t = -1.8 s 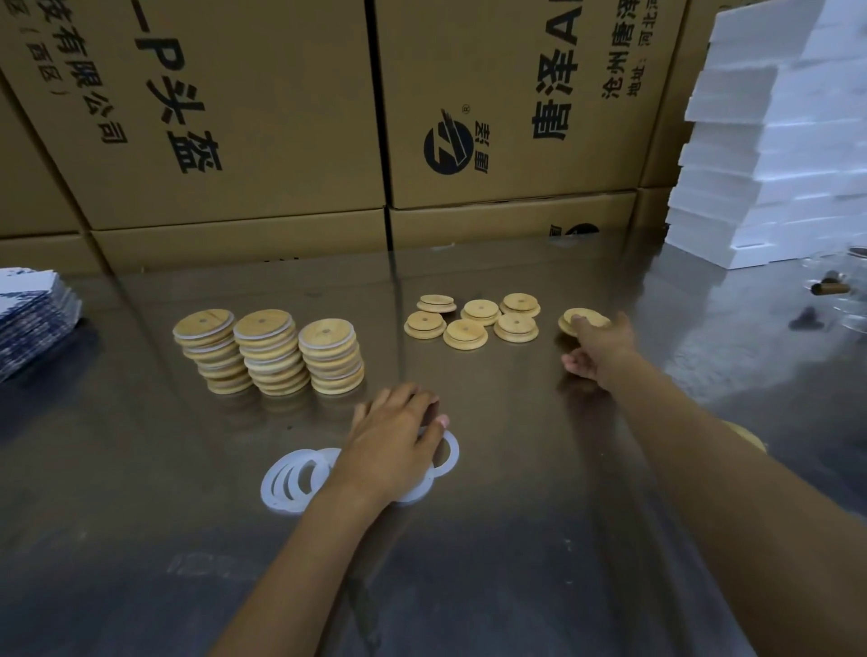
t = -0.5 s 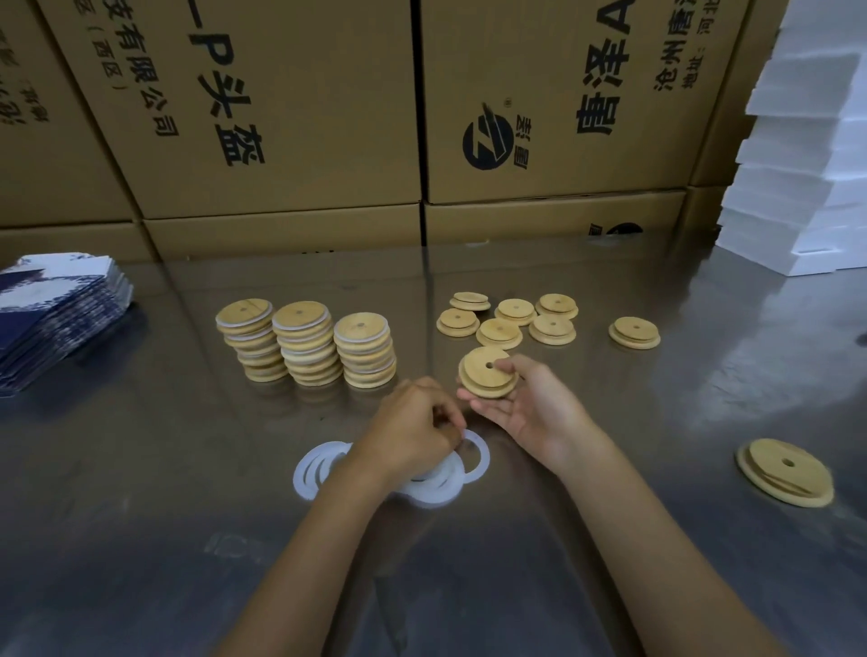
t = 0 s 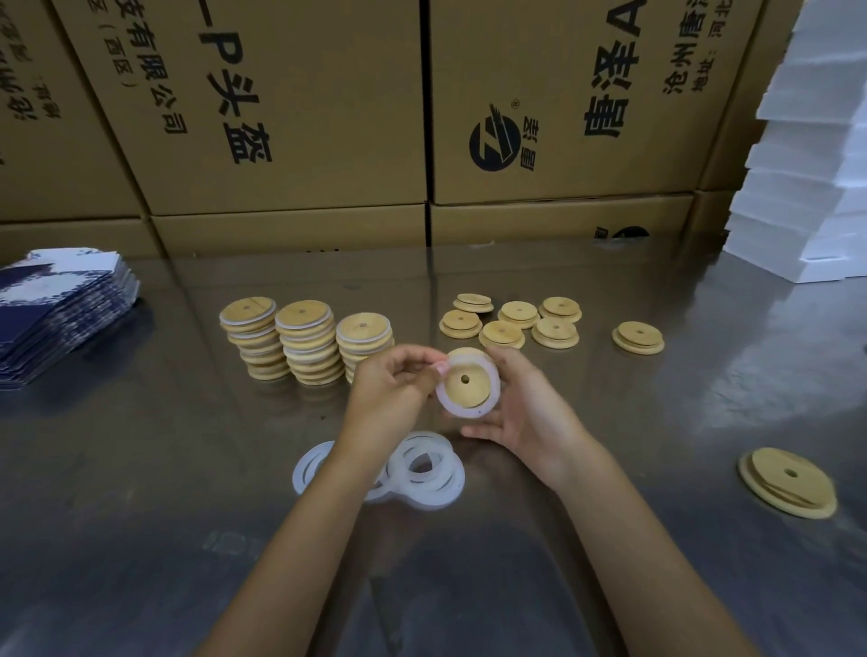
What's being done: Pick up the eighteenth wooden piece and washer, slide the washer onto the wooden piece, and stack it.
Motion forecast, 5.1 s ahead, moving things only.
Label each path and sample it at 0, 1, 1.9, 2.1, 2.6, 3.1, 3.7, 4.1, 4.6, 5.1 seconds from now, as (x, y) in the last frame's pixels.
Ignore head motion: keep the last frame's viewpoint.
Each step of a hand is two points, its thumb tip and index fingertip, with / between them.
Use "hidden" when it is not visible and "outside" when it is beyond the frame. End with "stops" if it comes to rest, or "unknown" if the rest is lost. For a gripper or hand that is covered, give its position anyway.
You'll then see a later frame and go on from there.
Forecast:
round wooden lid with hole: (467, 379) (459, 388) (447, 376) (449, 390) (461, 390) (473, 380) (472, 391) (474, 397) (483, 391) (480, 388)
white ring washer: (467, 385) (454, 381) (448, 374) (449, 388) (459, 389) (470, 382) (469, 389) (468, 397) (481, 393) (478, 390)
left hand: (444, 364)/(446, 363) (426, 368)/(435, 366) (423, 364)/(425, 366) (427, 369)/(432, 368) (432, 374)/(435, 379) (441, 374)/(444, 378) (439, 383)/(450, 378) (435, 380)/(441, 386) (450, 391)/(455, 389) (442, 390)/(448, 397)
right hand: (483, 351)/(451, 367) (457, 366)/(437, 372) (457, 383)/(449, 363) (446, 389)/(446, 374) (462, 381)/(452, 369) (482, 366)/(470, 360) (459, 379)/(454, 372) (463, 384)/(446, 384) (474, 374)/(461, 374) (474, 375)/(462, 369)

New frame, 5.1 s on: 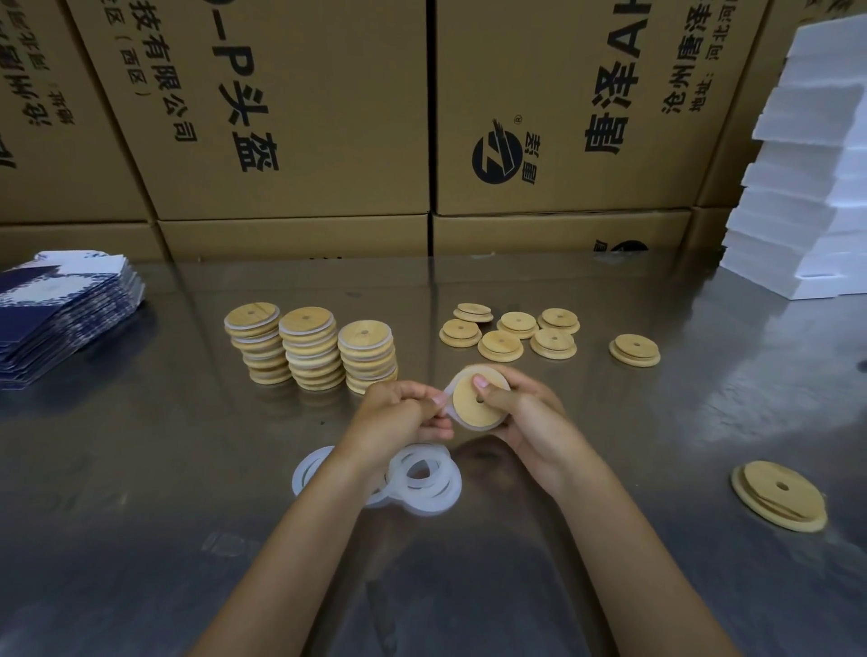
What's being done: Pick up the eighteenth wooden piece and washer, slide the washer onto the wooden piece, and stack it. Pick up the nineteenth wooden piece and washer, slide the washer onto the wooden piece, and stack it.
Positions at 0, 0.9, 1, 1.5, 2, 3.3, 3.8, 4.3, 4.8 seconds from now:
round wooden lid with hole: (480, 397) (472, 405) (471, 407) (481, 385) (470, 382) (361, 333) (359, 325) stops
white ring washer: (477, 398) (472, 405) (471, 407) (480, 388) (470, 384) (361, 335) (359, 327) stops
left hand: (442, 398)/(448, 405) (440, 390)/(447, 393) (439, 392)/(447, 393) (455, 402)/(459, 410) (451, 395)/(452, 408) (370, 355)/(356, 328) (353, 359)/(365, 337) (433, 390)/(446, 372) (484, 427)/(492, 409)
right hand: (474, 384)/(461, 378) (462, 390)/(452, 384) (460, 393)/(451, 387) (481, 371)/(475, 366) (474, 376)/(489, 376) (455, 379)/(445, 393) (453, 381)/(446, 392) (491, 375)/(485, 381) (558, 388)/(575, 380)

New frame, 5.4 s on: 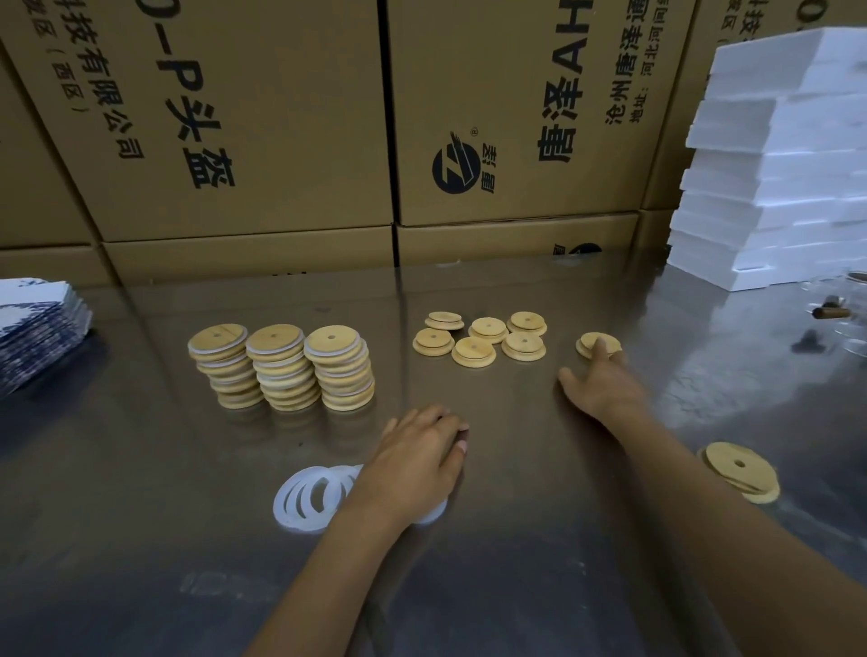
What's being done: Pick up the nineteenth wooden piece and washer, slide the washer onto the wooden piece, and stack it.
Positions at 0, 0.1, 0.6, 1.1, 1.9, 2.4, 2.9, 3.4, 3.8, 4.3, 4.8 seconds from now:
round wooden lid with hole: (599, 345) (598, 345) (572, 367) (510, 387) (439, 402) (434, 392) (398, 417) (407, 408) (410, 415) (414, 412) (425, 405)
white ring washer: hidden hidden hidden hidden (411, 471) (411, 414) (403, 402) (406, 402) (410, 414) (414, 412) (419, 400)
left hand: (463, 433)/(470, 416) (462, 434)/(470, 418) (461, 431)/(469, 418) (447, 427)/(459, 428) (406, 447)/(418, 452) (406, 397)/(408, 381) (400, 378)/(398, 370) (387, 382)/(396, 369) (396, 389)/(406, 378) (393, 389)/(402, 377) (391, 397)/(391, 390)
right hand: (562, 367)/(601, 343) (569, 361)/(599, 349) (565, 361)/(589, 366) (503, 399)/(511, 364) (429, 406)/(438, 377) (433, 394)/(429, 379) (389, 400)/(381, 399) (409, 393)/(400, 389) (407, 398)/(402, 395) (416, 393)/(405, 392) (429, 391)/(413, 390)

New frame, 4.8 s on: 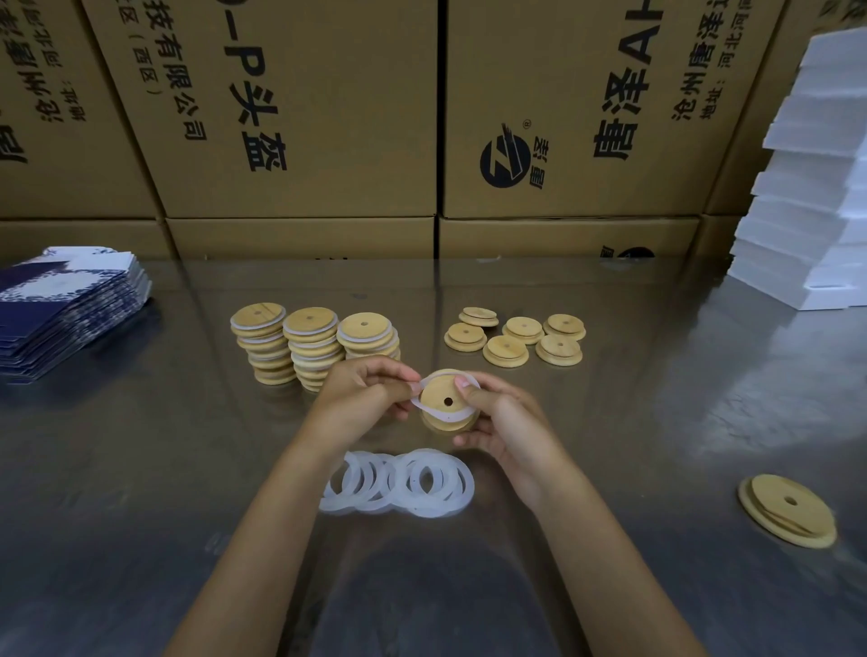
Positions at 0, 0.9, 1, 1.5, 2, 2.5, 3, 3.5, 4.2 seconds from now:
round wooden lid with hole: (448, 401) (444, 407) (450, 402) (448, 402) (434, 412) (446, 397) (454, 390) (462, 398) (463, 396)
white ring washer: (444, 394) (441, 403) (445, 395) (446, 398) (435, 410) (444, 397) (454, 390) (462, 398) (463, 396)
left hand: (417, 389)/(418, 382) (418, 387)/(427, 382) (419, 389)/(426, 386) (422, 382)/(431, 375) (424, 382)/(445, 372) (423, 375)/(425, 382) (426, 376)/(432, 376) (427, 385)/(434, 388) (432, 385)/(440, 388)
right hand: (455, 387)/(440, 384) (446, 386)/(437, 383) (454, 381)/(444, 379) (447, 385)/(444, 391) (438, 403)/(431, 394) (457, 396)/(452, 379) (459, 397)/(458, 383) (458, 395)/(445, 383) (460, 390)/(455, 381)

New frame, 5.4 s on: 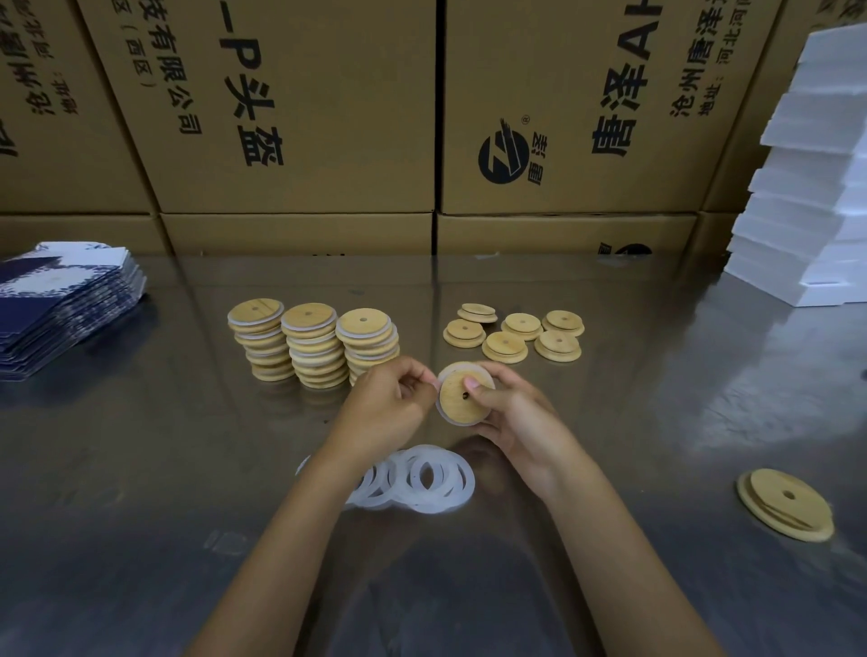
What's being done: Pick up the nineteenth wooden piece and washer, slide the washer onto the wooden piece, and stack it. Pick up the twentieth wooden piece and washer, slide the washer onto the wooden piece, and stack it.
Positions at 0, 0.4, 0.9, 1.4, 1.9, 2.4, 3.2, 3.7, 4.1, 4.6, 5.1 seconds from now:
round wooden lid with hole: (466, 394) (455, 399) (466, 384) (470, 385) (476, 377) (458, 374) (448, 370) (358, 317) (356, 317) (362, 310) (362, 310)
white ring washer: (465, 394) (455, 396) (464, 387) (468, 387) (476, 380) (456, 375) (448, 372) (358, 320) (356, 320) (362, 313) (362, 313)
left hand: (433, 382)/(440, 387) (433, 375)/(441, 379) (439, 390)/(444, 393) (438, 384)/(445, 395) (456, 396)/(461, 404) (428, 376)/(433, 386) (464, 394)/(429, 340) (377, 345)/(332, 322) (362, 340)/(344, 341) (358, 344)/(353, 326) (461, 382)/(460, 388)
right hand: (464, 385)/(456, 372) (452, 394)/(448, 379) (466, 378)/(465, 373) (461, 382)/(456, 373) (469, 374)/(474, 372) (469, 374)/(461, 372) (448, 382)/(445, 389) (455, 375)/(449, 366) (455, 381)/(449, 372) (465, 379)/(456, 376) (521, 374)/(510, 373)

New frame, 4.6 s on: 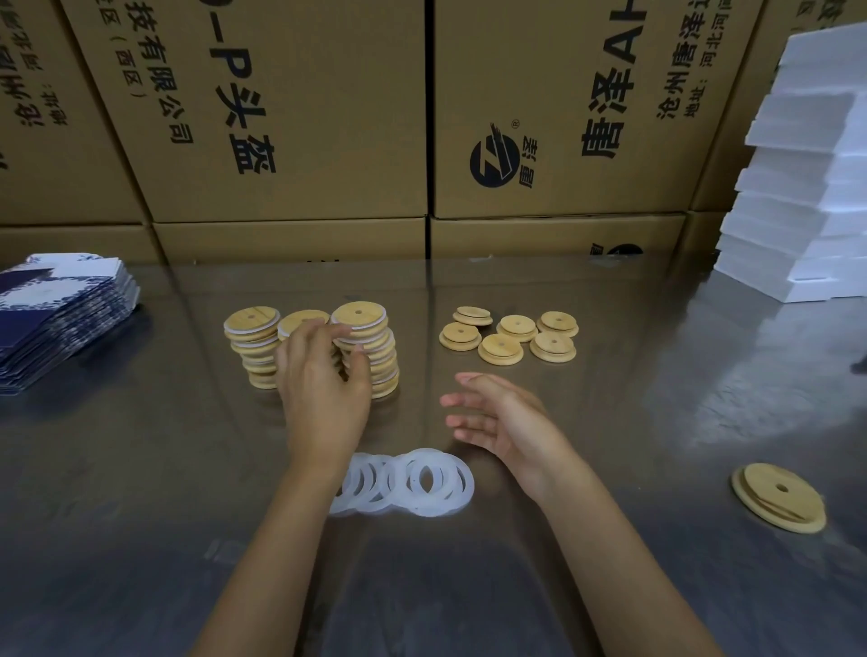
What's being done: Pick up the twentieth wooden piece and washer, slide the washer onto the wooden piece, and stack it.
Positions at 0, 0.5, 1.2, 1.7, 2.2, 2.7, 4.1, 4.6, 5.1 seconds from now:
round wooden lid with hole: (553, 347) (553, 347) (553, 347) (548, 346) (547, 351) (479, 398) (479, 390) (448, 422) (451, 419)
white ring washer: hidden hidden hidden hidden hidden hidden (445, 458) (450, 416) (450, 412)
left hand: (355, 350)/(350, 332) (458, 385)/(457, 390) (482, 426)/(469, 409) (481, 420)/(469, 416) (477, 421)/(469, 414) (438, 439)/(452, 447) (441, 435)/(449, 430) (446, 388)/(451, 381) (432, 387)/(444, 380)
right hand: (462, 382)/(453, 379) (517, 376)/(507, 375) (558, 366)/(557, 351) (553, 339)/(572, 350) (536, 361)/(551, 338) (469, 396)/(471, 383) (475, 387)/(465, 375) (451, 399)/(428, 400) (451, 404)/(433, 397)

